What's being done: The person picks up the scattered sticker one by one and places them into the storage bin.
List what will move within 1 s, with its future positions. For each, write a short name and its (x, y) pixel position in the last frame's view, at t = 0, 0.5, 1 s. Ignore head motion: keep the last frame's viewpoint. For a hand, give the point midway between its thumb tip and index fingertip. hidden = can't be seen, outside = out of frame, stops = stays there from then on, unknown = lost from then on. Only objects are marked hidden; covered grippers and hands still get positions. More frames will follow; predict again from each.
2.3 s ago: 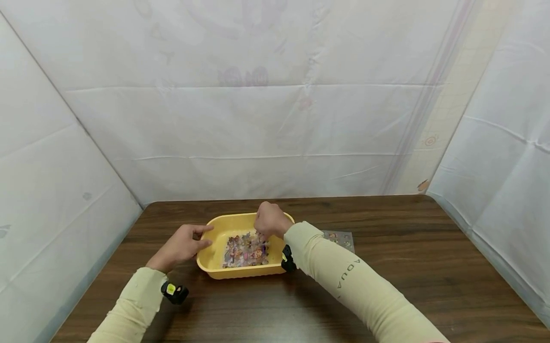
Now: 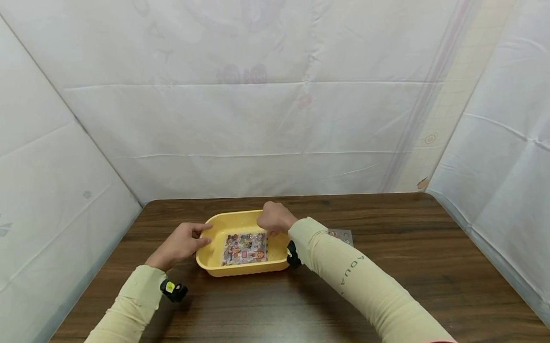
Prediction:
right hand: (259, 222) (269, 218) (277, 217)

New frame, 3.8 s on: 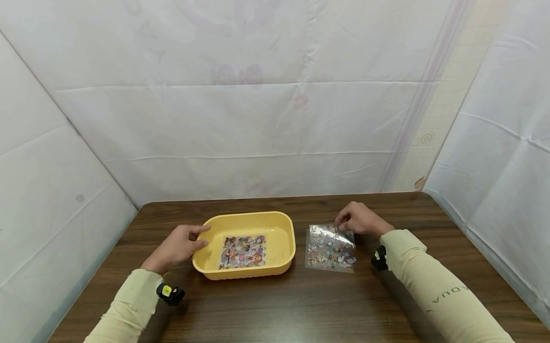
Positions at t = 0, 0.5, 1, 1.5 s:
clear cartoon sticker sheet: (331, 246) (331, 244) (331, 238) (332, 232)
right hand: (332, 227) (333, 225) (333, 221) (332, 214)

